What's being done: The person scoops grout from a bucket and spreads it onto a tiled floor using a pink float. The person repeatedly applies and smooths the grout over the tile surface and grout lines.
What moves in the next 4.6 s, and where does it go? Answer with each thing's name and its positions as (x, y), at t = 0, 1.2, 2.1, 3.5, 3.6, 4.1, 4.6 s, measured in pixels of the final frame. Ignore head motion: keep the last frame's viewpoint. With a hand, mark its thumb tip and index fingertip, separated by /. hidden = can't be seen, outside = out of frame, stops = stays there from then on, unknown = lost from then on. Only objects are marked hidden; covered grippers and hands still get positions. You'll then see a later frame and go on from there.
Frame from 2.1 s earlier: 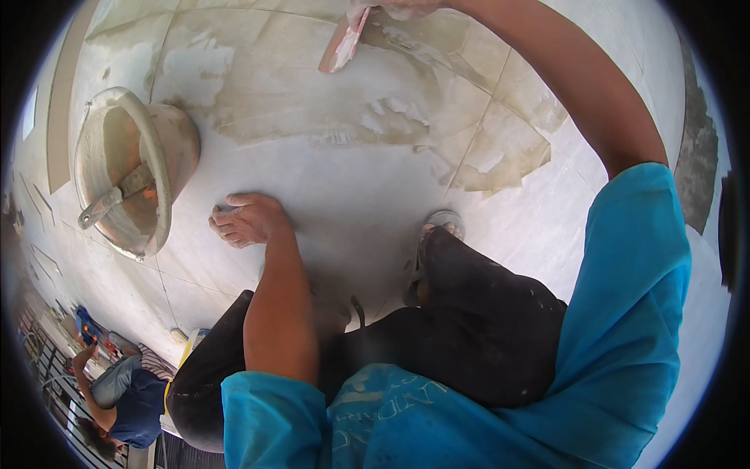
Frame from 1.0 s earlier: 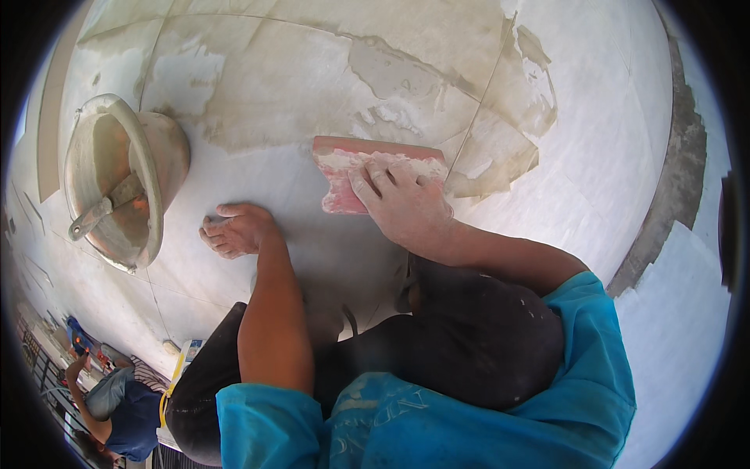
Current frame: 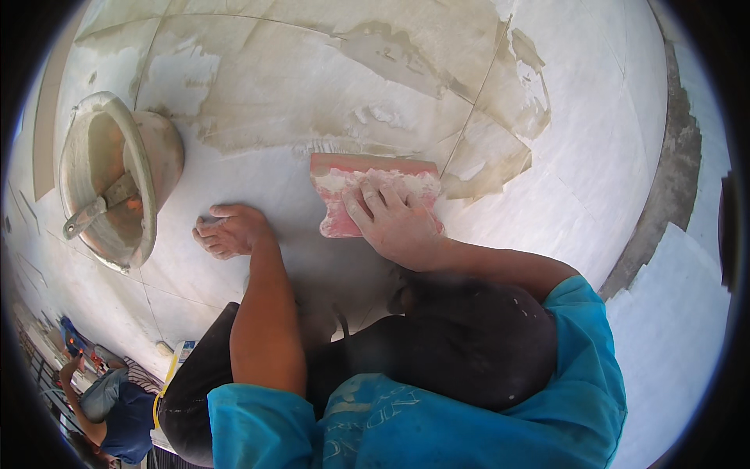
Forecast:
pink grout float: (373, 191) (439, 72) (362, 6) (392, 4) outside outside hidden
right hand: (372, 210)/(358, 186) (455, 63)/(454, 60) outside outside outside outside outside

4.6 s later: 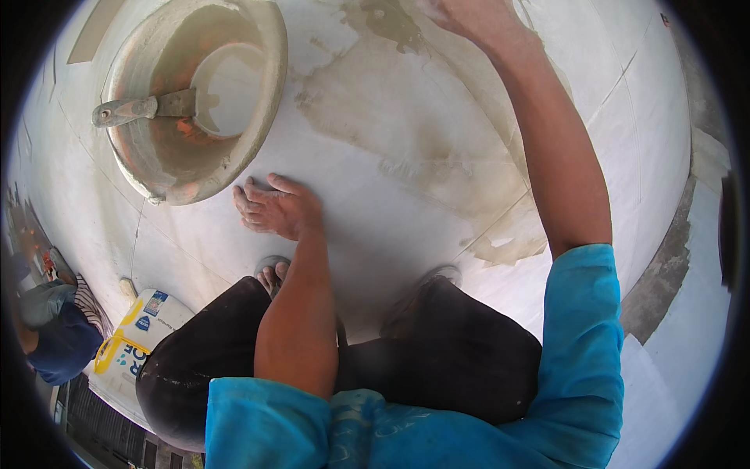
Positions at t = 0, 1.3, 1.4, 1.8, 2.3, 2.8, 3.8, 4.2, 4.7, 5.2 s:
pink grout float: hidden hidden hidden hidden (538, 215) (429, 165) (514, 193) (546, 231) (541, 291) (541, 291)
grout-coated bucket: (195, 100) (195, 100) (195, 100) (195, 100) (195, 100) (195, 100) (195, 100) (195, 100) (203, 80) (324, 117)
putty knife with grey handle: (145, 108) (145, 108) (145, 108) (145, 108) (145, 108) (145, 108) (145, 108) (145, 108) (140, 102) (218, 72)
left hand: (273, 173)/(247, 180) (260, 165)/(238, 172) (261, 166)/(239, 174) (262, 166)/(240, 173) (262, 157)/(239, 156) (275, 43)/outside (90, 94)/(85, 101) (107, 86)/(92, 98) (147, 120)/(144, 101) (229, 103)/(230, 63)
right hand: outside (566, 116)/(563, 107) (568, 70)/(565, 62) (550, 88)/(542, 76) (523, 226)/(520, 203) (374, 150)/(409, 119) (483, 148)/(524, 141) (553, 225)/(567, 207) (551, 259)/(571, 254) (274, 100)/(216, 52)

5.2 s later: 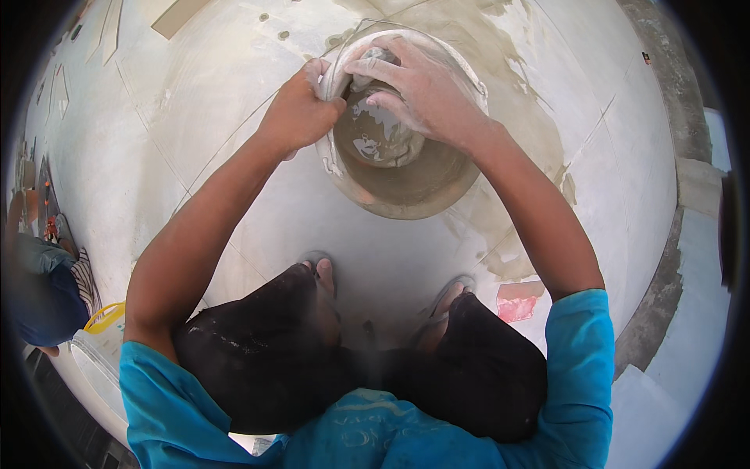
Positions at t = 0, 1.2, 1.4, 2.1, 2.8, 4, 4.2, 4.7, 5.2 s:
grout-coated bucket: (402, 127) (465, 163) (467, 163) (474, 167) (472, 164) (463, 156) (467, 160) (475, 156) (464, 154)
putty knife with grey handle: (368, 70) (477, 175) (466, 181) (476, 171) (461, 166) (476, 160) (466, 181) (491, 161) (464, 175)
left hand: (340, 102)/(336, 77) (452, 136)/(425, 107) (448, 133)/(422, 106) (467, 137)/(435, 107) (464, 127)/(435, 100) (450, 120)/(420, 87) (458, 123)/(439, 100) (455, 119)/(441, 99) (450, 121)/(434, 97)
right hand: (380, 105)/(359, 61) (479, 188)/(484, 183) (473, 186)/(478, 182) (474, 184)/(478, 176) (458, 187)/(459, 176) (476, 178)/(477, 164) (473, 185)/(475, 176) (491, 173)/(494, 160) (480, 177)/(485, 161)

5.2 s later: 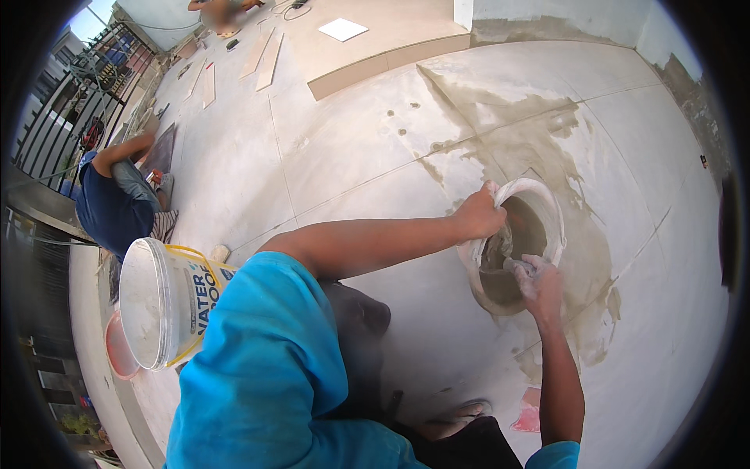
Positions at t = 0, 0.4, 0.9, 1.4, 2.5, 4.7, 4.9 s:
putty knife with grey handle: (510, 261) (508, 258) (522, 249) (511, 251) (521, 239) (521, 259) (519, 257)
right hand: (522, 263)/(529, 254) (521, 261)/(528, 252) (527, 253)/(535, 244) (514, 253)/(522, 246) (520, 243)/(526, 234) (519, 259)/(524, 250) (515, 255)/(518, 248)

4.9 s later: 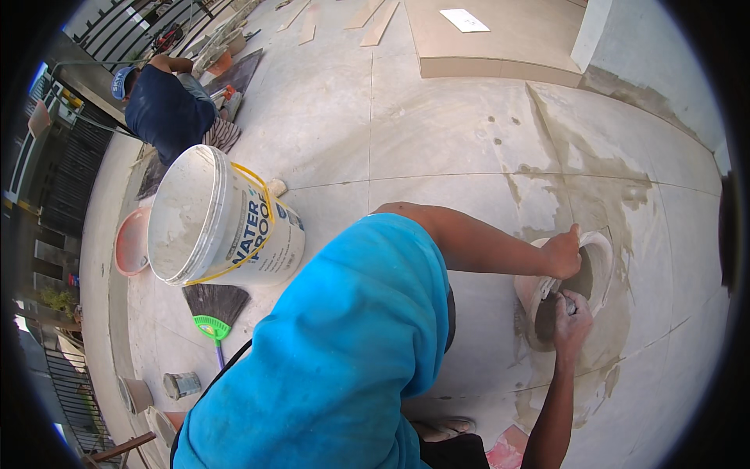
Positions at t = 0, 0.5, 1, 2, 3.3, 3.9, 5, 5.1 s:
grout-coated bucket: (564, 291) (564, 291) (565, 292) (564, 289) (564, 307) (592, 310) (613, 376) (611, 378)
putty knife with grey handle: (564, 303) (566, 303) (565, 305) (559, 312) (594, 272) (606, 268) (638, 359) (636, 363)
right hand: (561, 300)/(566, 294) (564, 298)/(568, 295) (563, 303)/(567, 299) (560, 314)/(566, 309) (584, 272)/(595, 266) (459, 416)/(461, 413) (455, 411)/(458, 408) (455, 412)/(458, 408)

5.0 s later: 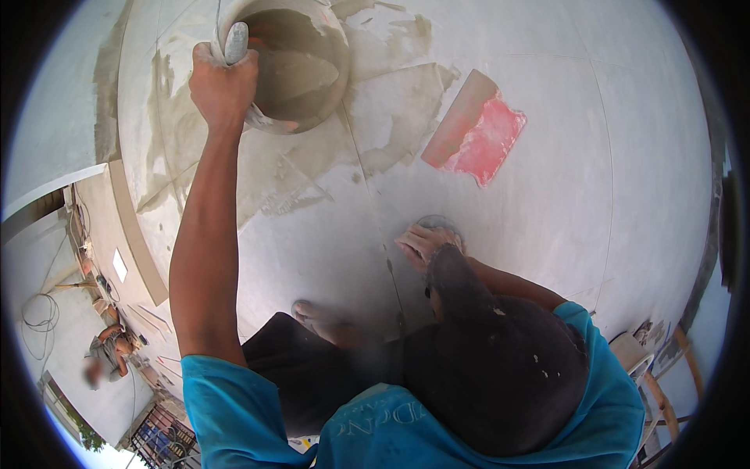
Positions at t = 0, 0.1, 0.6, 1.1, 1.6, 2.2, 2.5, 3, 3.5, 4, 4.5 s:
pink grout float: (475, 129) (475, 129) (475, 129) (475, 129) (475, 129) (477, 127) (476, 126) (475, 127) (481, 126) (259, 162) (246, 129)
grout-coated bucket: (284, 61) (286, 62) (291, 67) (292, 68) (287, 69) (290, 66) (293, 67) (272, 76) (207, 171) (234, 257) (238, 296)
putty knife with grey handle: (240, 43) (246, 42) (253, 46) (253, 44) (251, 44) (257, 42) (261, 40) (199, 69) (171, 216) (225, 299) (238, 328)
left hand: (250, 53)/(222, 55) (254, 52)/(225, 54) (262, 55)/(232, 54) (263, 51)/(233, 52) (262, 52)/(232, 53) (266, 48)/(237, 49) (268, 48)/(240, 49) (223, 70)/(200, 81) (168, 207)/(168, 203) (217, 296)/(219, 292) (225, 329)/(229, 324)
right hand: (405, 248)/(403, 243) (406, 248)/(403, 243) (405, 249)/(403, 243) (404, 249)/(401, 243) (472, 169)/(499, 148) (476, 147)/(524, 118) (477, 147)/(531, 128) (473, 138)/(526, 134) (481, 137)/(519, 120) (297, 183)/(264, 162) (227, 163)/(219, 124)

